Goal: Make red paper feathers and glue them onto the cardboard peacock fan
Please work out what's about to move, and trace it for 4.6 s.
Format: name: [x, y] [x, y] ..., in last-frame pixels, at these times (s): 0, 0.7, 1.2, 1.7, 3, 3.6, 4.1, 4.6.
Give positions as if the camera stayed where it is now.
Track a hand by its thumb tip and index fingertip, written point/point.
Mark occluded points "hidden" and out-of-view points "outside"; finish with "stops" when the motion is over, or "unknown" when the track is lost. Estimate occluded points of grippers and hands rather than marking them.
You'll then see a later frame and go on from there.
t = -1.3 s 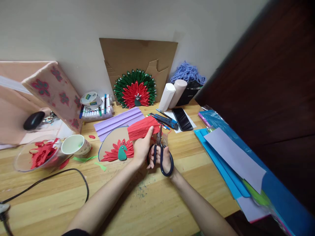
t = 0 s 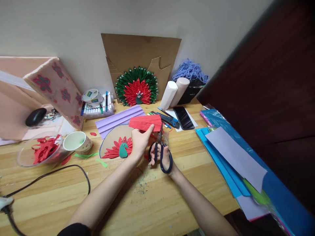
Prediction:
black-handled scissors: [161, 148] [158, 149] [158, 150] [158, 150] [151, 158] [148, 164] [156, 153] [155, 153]
red crepe paper sheet: [145, 123] [142, 122] [144, 122] [144, 121] [146, 122] [145, 130] [157, 124] [158, 122]
left hand: [154, 125]/[153, 130] [150, 121]/[149, 124] [152, 123]/[151, 129] [153, 122]/[151, 127] [146, 128]/[134, 135] [142, 138]/[128, 141] [149, 135]/[144, 133] [149, 129]/[144, 135]
right hand: [167, 146]/[153, 151] [154, 149]/[152, 153] [164, 151]/[151, 155] [157, 150]/[152, 154] [157, 161]/[147, 165] [154, 167]/[149, 172] [158, 153]/[152, 159] [164, 154]/[151, 159]

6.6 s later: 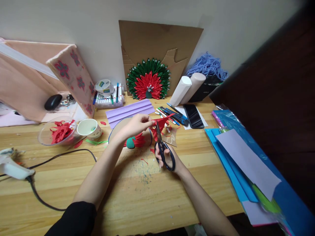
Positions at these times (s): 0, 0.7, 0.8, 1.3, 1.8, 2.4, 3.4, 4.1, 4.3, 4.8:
black-handled scissors: [161, 146] [162, 145] [162, 145] [171, 134] [173, 138] stops
red crepe paper sheet: [162, 123] [160, 127] [160, 127] [154, 131] stops
small red paper strip: hidden hidden hidden [155, 122] [146, 154] [145, 153] [146, 154] stops
left hand: [154, 123]/[151, 128] [155, 123]/[153, 127] [155, 123]/[153, 127] [157, 125]/[157, 128] [147, 152]/[145, 157] [144, 155]/[146, 150] [145, 158]/[149, 153] [143, 157]/[146, 156] [143, 157]/[144, 157] [146, 159]/[147, 156]
right hand: [165, 150]/[157, 152] [154, 148]/[159, 150] [153, 147]/[160, 150] [171, 136]/[174, 134] [147, 156]/[149, 151] [146, 156]/[147, 153] [148, 155]/[147, 155] [148, 155]/[148, 156] [147, 155]/[148, 155] [147, 159]/[146, 157]

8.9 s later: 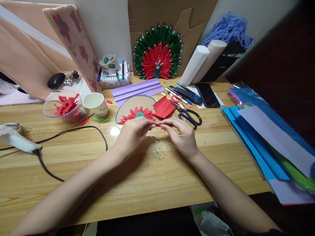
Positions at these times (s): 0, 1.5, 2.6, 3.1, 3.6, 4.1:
left hand: [155, 127]/[157, 125] [154, 131]/[156, 129] [156, 131]/[158, 131] [155, 130]/[156, 130] [150, 125]/[150, 124] [156, 128]/[158, 126]

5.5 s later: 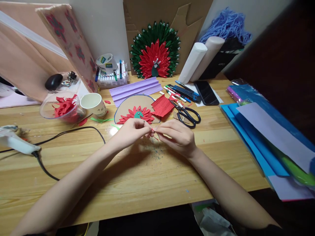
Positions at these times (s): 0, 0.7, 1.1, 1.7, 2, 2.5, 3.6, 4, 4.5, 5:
small red paper strip: [153, 132] [152, 131] [152, 132] [152, 128] [152, 128] [153, 130] [152, 131] [153, 131] [155, 129] [156, 126]
left hand: [150, 130]/[152, 136] [151, 126]/[154, 137] [150, 131]/[152, 141] [154, 131]/[153, 135] [151, 130]/[152, 135] [151, 132]/[154, 137] [150, 130]/[156, 137] [151, 128]/[155, 137] [154, 129]/[155, 138] [155, 126]/[155, 132]
right hand: [159, 135]/[153, 132] [159, 135]/[152, 132] [158, 137]/[152, 135] [158, 130]/[155, 130] [157, 131]/[154, 129] [155, 131]/[152, 130] [156, 135]/[150, 133] [157, 134]/[151, 133] [156, 130]/[155, 129] [158, 128]/[159, 126]

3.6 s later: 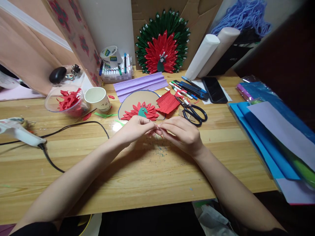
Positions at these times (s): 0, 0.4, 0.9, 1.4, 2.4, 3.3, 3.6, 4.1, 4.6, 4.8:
small red paper strip: [158, 127] [158, 127] [161, 126] [162, 123] [165, 123] [168, 122] [167, 121] [165, 124] stops
left hand: [155, 127]/[161, 134] [156, 124]/[160, 133] [159, 125]/[160, 135] [161, 122]/[161, 128] [166, 125]/[169, 126] [165, 126]/[171, 125] [165, 126]/[169, 128] [163, 126]/[162, 130] [164, 123]/[162, 127] [165, 124]/[162, 125]
right hand: [161, 131]/[156, 130] [163, 130]/[157, 129] [162, 127]/[161, 125] [164, 125]/[165, 123] [167, 126]/[168, 125] [169, 123]/[169, 122] [169, 125]/[165, 121] [167, 127]/[164, 126] stops

